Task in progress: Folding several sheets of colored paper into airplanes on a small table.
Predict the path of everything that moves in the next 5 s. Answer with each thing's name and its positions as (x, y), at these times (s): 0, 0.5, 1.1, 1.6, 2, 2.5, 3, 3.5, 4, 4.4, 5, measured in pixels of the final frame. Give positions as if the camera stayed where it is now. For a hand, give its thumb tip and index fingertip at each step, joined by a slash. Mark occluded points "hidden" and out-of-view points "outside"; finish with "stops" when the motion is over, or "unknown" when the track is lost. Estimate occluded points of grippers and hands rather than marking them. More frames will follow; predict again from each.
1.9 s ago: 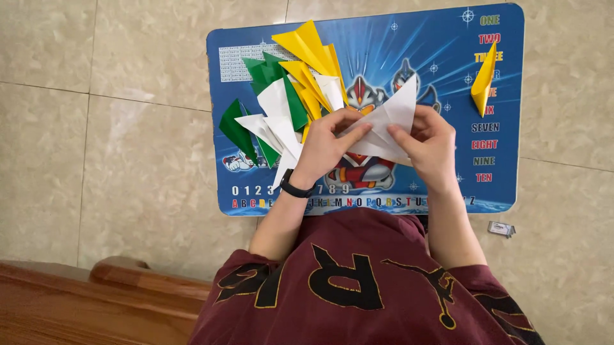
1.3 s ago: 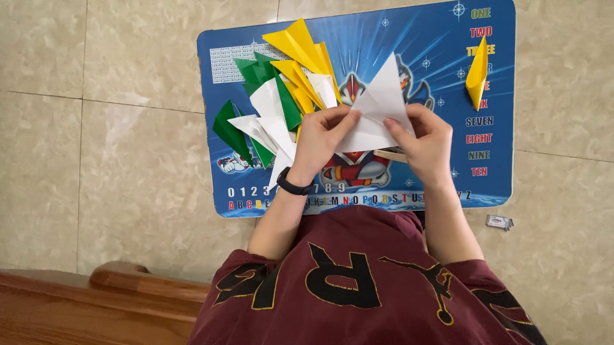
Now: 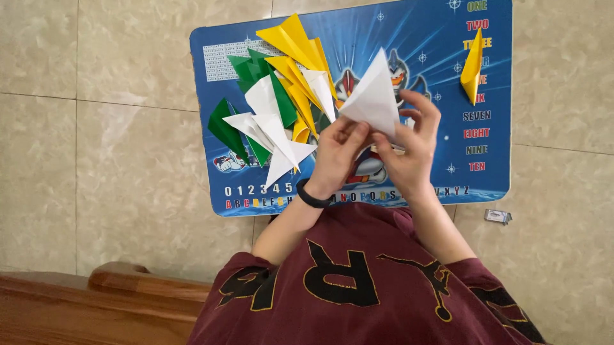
white folded paper: (372, 99) (364, 109) (363, 129) (368, 134) (373, 113) (376, 136) (372, 147) (370, 147) (372, 157) (372, 147) (377, 150)
left hand: (362, 127)/(370, 112) (352, 121)/(356, 112) (359, 123)/(365, 104) (368, 132)/(371, 114) (351, 118)/(352, 105) (367, 141)/(371, 119) (365, 153)/(374, 136) (367, 160)/(369, 151) (372, 175)/(373, 164) (370, 159)/(365, 151) (371, 158)/(369, 151)
right hand: (376, 129)/(379, 118) (372, 141)/(376, 138) (385, 123)/(377, 106) (409, 106)/(402, 105) (437, 98)/(430, 93) (385, 125)/(383, 116) (384, 129)/(381, 122) (377, 138)/(373, 130) stops

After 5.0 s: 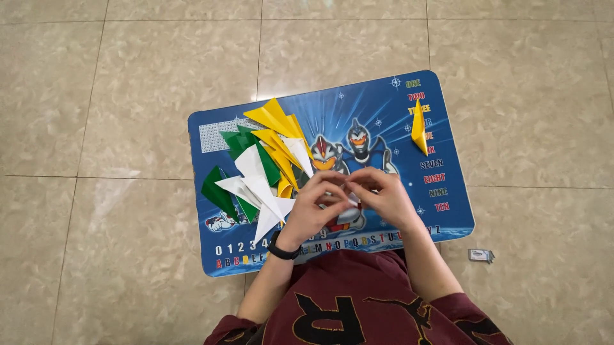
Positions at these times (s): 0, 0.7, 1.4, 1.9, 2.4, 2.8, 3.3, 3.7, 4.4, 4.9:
white folded paper: (353, 196) (345, 178) (353, 167) (355, 165) (360, 167) (361, 168) (367, 165) (364, 171) (377, 171) (371, 168)
left hand: (348, 204)/(346, 197) (337, 184)/(340, 178) (336, 183)/(334, 179) (339, 187)/(337, 182) (340, 186)/(341, 178) (336, 183)/(337, 175) (341, 186)/(342, 178) (341, 190)/(341, 183) stops
right hand: (351, 186)/(348, 180) (352, 182)/(351, 174) (344, 192)/(346, 183) (346, 191)/(347, 182) (351, 185)/(350, 179) (352, 186)/(349, 175) (360, 180)/(361, 173) (353, 188)/(350, 178) stops

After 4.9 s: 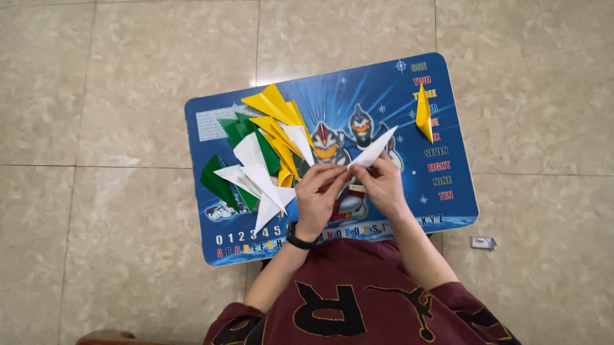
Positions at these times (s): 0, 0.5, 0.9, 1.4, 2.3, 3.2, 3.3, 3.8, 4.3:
white folded paper: (372, 151) (373, 152) (379, 152) (377, 154) (380, 157) (375, 168) (374, 168) (365, 165) (360, 171)
left hand: (345, 177)/(345, 168) (345, 175)/(343, 167) (345, 179)/(345, 168) (347, 180)/(345, 169) (340, 178)/(341, 167) (344, 186)/(345, 171) (344, 186)/(346, 171) (339, 188)/(345, 172) (346, 198)/(348, 182)
right hand: (354, 167)/(353, 165) (355, 172)/(354, 167) (364, 169)/(361, 167) (363, 169)/(359, 167) (365, 179)/(366, 170) (362, 182)/(362, 172) (364, 183)/(362, 173) (358, 180)/(356, 173) (358, 190)/(355, 183)

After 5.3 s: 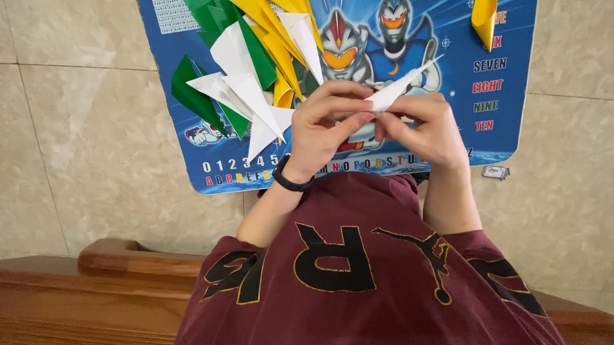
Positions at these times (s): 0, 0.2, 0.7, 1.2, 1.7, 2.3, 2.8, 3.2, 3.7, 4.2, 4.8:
white folded paper: (396, 90) (399, 92) (409, 89) (414, 94) (422, 86) (419, 84) (418, 80) (412, 74) (412, 82) (408, 83) (419, 78)
left hand: (367, 119)/(369, 104) (369, 121)/(371, 110) (369, 119)/(370, 107) (374, 121)/(377, 104) (374, 123)/(376, 104) (370, 114)/(371, 97) (373, 112)/(372, 99) (368, 107)/(367, 91) (372, 105)/(369, 96) (368, 103)/(367, 93) (369, 106)/(369, 89)
right hand: (382, 117)/(373, 109) (379, 119)/(373, 108) (389, 105)/(379, 108) (379, 119)/(379, 107) (400, 103)/(395, 103) (382, 110)/(385, 101) (387, 102)/(387, 101) (394, 98)/(393, 89) (392, 101)/(394, 87) (385, 106)/(389, 87) (392, 93)/(393, 86)

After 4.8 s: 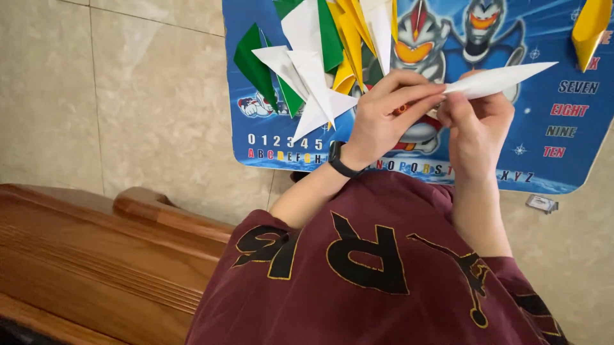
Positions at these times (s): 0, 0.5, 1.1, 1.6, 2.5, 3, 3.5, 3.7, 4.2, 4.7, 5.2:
white folded paper: (494, 80) (492, 76) (496, 79) (467, 64) (469, 65) (475, 82) (476, 83) (475, 75) (448, 52) (470, 60) (471, 73)
cream stapler: (434, 112) (434, 112) (434, 112) (434, 112) (457, 103) (456, 100) (459, 101) (456, 100) (447, 118) (455, 125) (455, 125)
left hand: (433, 101)/(438, 83) (431, 104)/(440, 90) (428, 91)/(430, 80) (408, 79)/(410, 69) (409, 74)/(414, 64) (416, 81)/(423, 73) (432, 102)/(436, 80) (431, 108)/(444, 62) (411, 79)/(414, 58) (419, 92)/(425, 67) (420, 103)/(436, 74)
right hand: (457, 93)/(458, 86) (464, 90)/(453, 94) (441, 90)/(443, 78) (442, 101)/(453, 83) (429, 115)/(452, 75) (426, 112)/(443, 83) (437, 107)/(447, 87) (444, 106)/(448, 80) (431, 130)/(452, 87) (416, 118)/(432, 83) (420, 106)/(424, 102)

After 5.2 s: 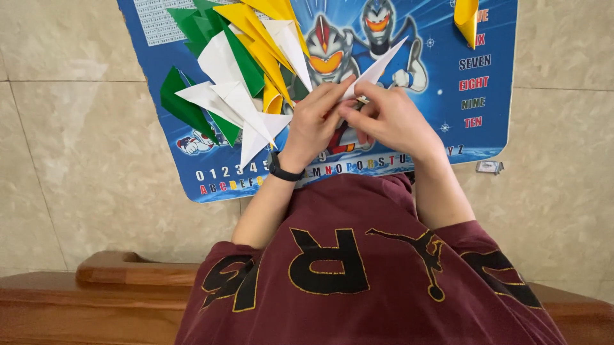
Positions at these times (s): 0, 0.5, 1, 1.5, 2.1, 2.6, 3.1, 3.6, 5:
white folded paper: (375, 70) (380, 39) (444, 27) (451, 14) (440, 24) (437, 18) stops
white folded paper: (289, 46) (289, 46) (289, 46) (289, 46) (289, 46) (289, 46) (294, 54) (318, 57) (331, 106)
left hand: (348, 104)/(352, 76) (357, 106)/(353, 68) (343, 99)/(346, 71) (341, 100)/(346, 80) (326, 102)/(333, 85) (277, 89)/(268, 70) (288, 59)/(294, 47) (290, 53)/(300, 36) (314, 96)/(317, 84)
right hand: (346, 107)/(352, 103) (364, 83)/(373, 71) (430, 51)/(473, 5) (441, 43)/(452, 43) (448, 53)/(464, 55) (442, 69)/(443, 68) (418, 69)/(422, 71) (401, 80)/(405, 74) (335, 96)/(328, 88)

